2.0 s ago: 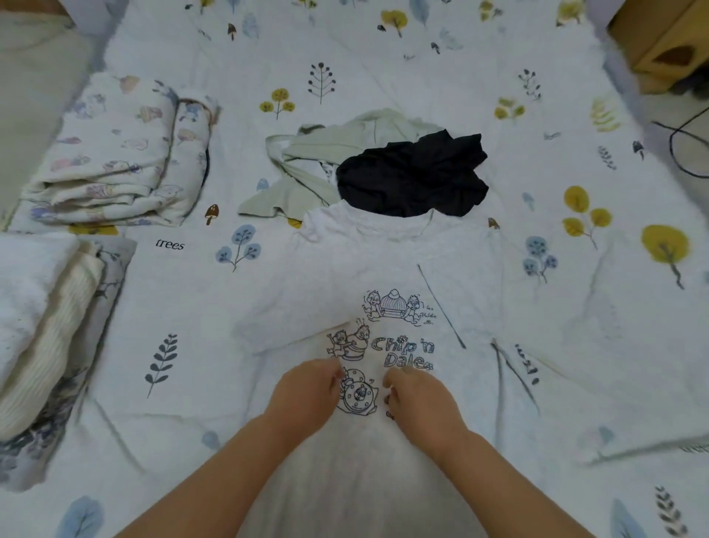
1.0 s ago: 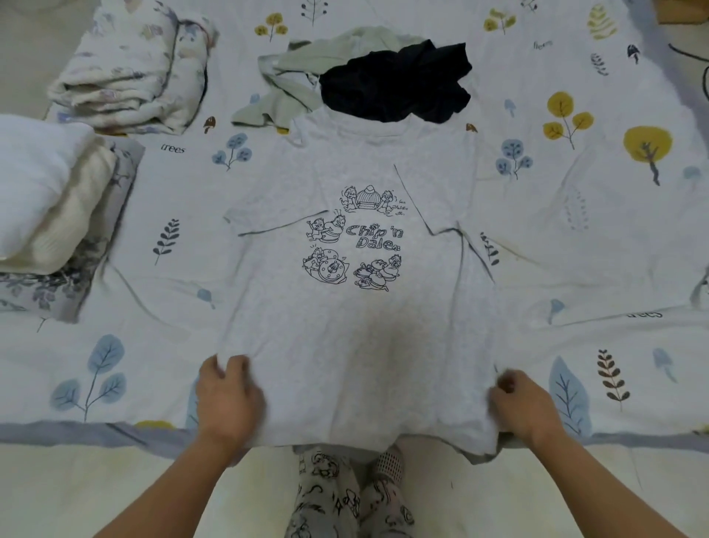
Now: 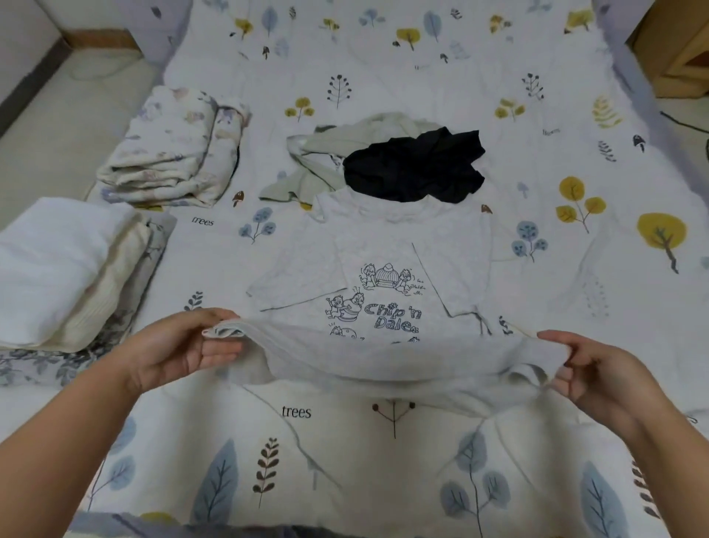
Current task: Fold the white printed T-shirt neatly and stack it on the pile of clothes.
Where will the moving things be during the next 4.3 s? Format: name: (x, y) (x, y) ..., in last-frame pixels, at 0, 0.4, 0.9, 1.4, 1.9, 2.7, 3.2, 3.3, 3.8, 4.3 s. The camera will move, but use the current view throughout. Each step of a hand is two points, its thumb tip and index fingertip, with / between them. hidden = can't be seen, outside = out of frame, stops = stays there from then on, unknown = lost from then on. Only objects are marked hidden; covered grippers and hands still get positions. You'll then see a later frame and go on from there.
white printed T-shirt: (385, 311) (389, 272) (388, 259) (383, 267) (389, 266) (394, 255) (384, 253) stops
left hand: (238, 322)/(243, 323) (275, 225)/(263, 235) (279, 184)/(262, 171) (338, 218)/(337, 192) (373, 204)/(378, 191) (381, 213)/(387, 189) (346, 222)/(353, 222) (315, 233)/(322, 230) (281, 309)/(262, 300) (211, 301)/(218, 292)
right hand: (556, 363)/(534, 343) (516, 237)/(517, 246) (506, 209)/(535, 206) (439, 234)/(456, 214) (436, 207)/(445, 189) (427, 211)/(432, 192) (413, 234)/(415, 213) (407, 252)/(406, 234) (365, 321)/(359, 301) (369, 335)/(362, 321)

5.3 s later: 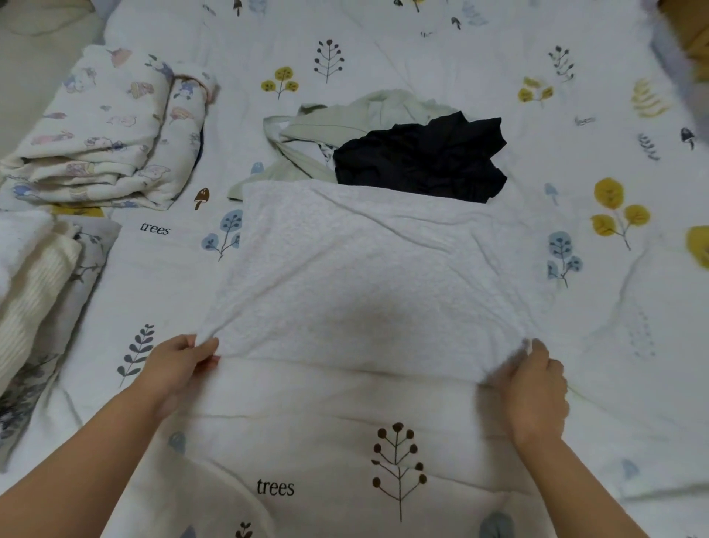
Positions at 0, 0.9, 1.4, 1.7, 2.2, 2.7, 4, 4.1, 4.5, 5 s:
white printed T-shirt: (377, 283) (393, 293) (391, 300) (395, 305) (446, 311) (429, 287) (308, 285) (309, 284) (306, 278) (300, 276)
left hand: (215, 341)/(206, 347) (203, 349)/(198, 349) (384, 324)/(380, 301) (415, 288)/(408, 270) (513, 236)/(510, 206) (478, 202)/(490, 201) (301, 258)/(299, 231) (300, 259)/(298, 232) (287, 337)/(292, 308) (237, 312)/(244, 313)
right hand: (519, 363)/(526, 351) (562, 369)/(564, 386) (519, 357)/(520, 357) (516, 359)/(513, 360) (517, 351)/(545, 358) (485, 331)/(490, 323) (326, 277)/(344, 250) (326, 277)/(343, 251) (334, 342)/(344, 302) (357, 332)/(349, 317)

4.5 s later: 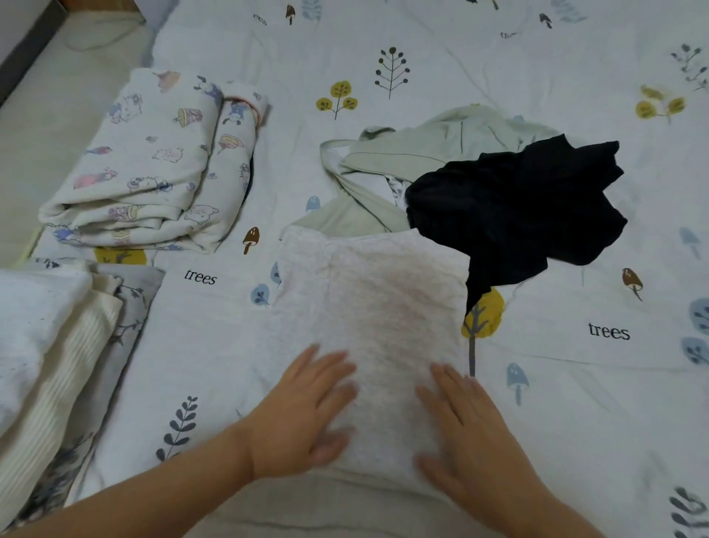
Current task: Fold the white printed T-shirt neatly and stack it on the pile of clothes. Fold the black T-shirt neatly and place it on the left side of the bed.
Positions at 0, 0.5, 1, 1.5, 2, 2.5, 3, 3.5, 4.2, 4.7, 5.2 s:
white printed T-shirt: (371, 349) (368, 356) (392, 292) (394, 294) (398, 303) (396, 324) (377, 267) (174, 224) (161, 136) (161, 138) (141, 139)
left hand: (350, 429)/(354, 388) (293, 405)/(300, 402) (350, 227)/(347, 195) (389, 287)/(377, 230) (384, 289)/(389, 256) (368, 306)/(403, 281) (325, 269)/(363, 243) (78, 172)/(137, 146) (85, 115)/(52, 73) (135, 141)/(136, 113) (123, 156)/(143, 159)
right hand: (410, 443)/(420, 384) (443, 437)/(434, 419) (466, 253)/(498, 249) (419, 301)/(448, 304) (437, 329)/(456, 293) (471, 348)/(407, 288) (529, 199)/(454, 198) (192, 215)/(188, 149) (172, 129)/(202, 93) (149, 151)/(154, 128) (147, 165)/(124, 165)

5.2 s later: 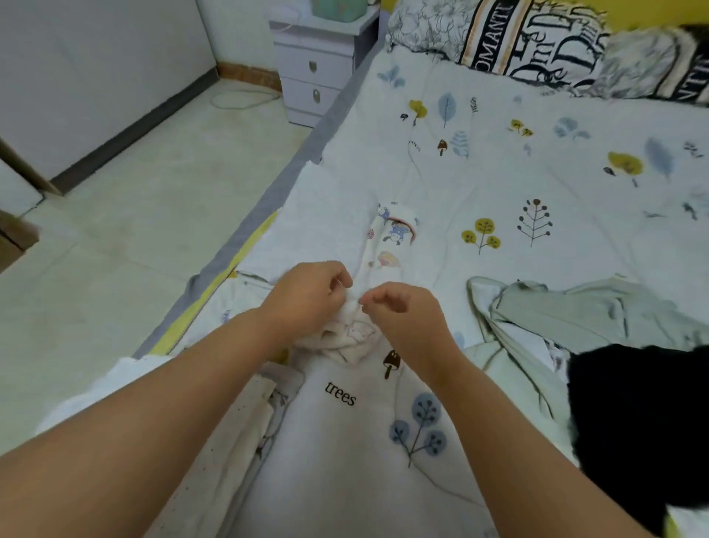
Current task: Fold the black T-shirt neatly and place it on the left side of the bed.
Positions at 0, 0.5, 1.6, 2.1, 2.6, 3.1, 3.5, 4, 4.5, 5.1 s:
black T-shirt: (642, 427) (642, 427) (630, 415) (680, 520) outside hidden hidden hidden hidden hidden
left hand: (339, 282)/(350, 284) (473, 400)/(484, 402) (629, 457)/(619, 413) outside unknown
right hand: (369, 304)/(353, 303) (567, 474)/(534, 461) (686, 489)/(695, 419) outside unknown

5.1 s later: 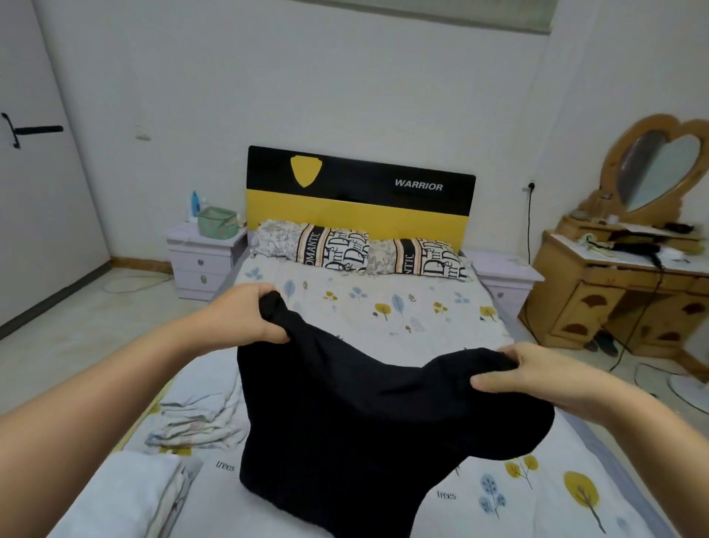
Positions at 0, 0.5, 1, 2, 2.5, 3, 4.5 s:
black T-shirt: (354, 444) (352, 450) (342, 506) outside outside outside outside
left hand: (290, 339)/(278, 322) (246, 320)/(251, 328) (249, 321)/(251, 336) (265, 477)/(254, 499) (291, 449)/(284, 459) (305, 431)/(296, 434) (418, 466)/(415, 472)
right hand: (474, 392)/(472, 390) (518, 384)/(523, 382) (503, 407)/(503, 411) outside (453, 493)/(446, 493) (418, 459)/(418, 456) (409, 498)/(405, 484)

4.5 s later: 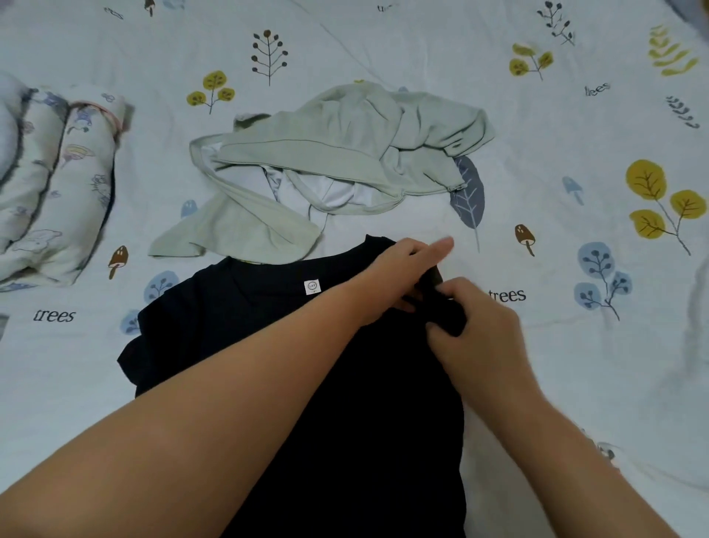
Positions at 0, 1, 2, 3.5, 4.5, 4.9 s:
black T-shirt: (360, 438) (282, 446) (273, 470) (305, 512) outside outside
left hand: (451, 252)/(444, 263) (235, 277)/(245, 261) (176, 316)/(189, 323) outside/(229, 458) outside outside
right hand: (433, 322)/(423, 297) (322, 341)/(326, 323) (242, 326)/(256, 330) (379, 504)/(383, 428) outside outside

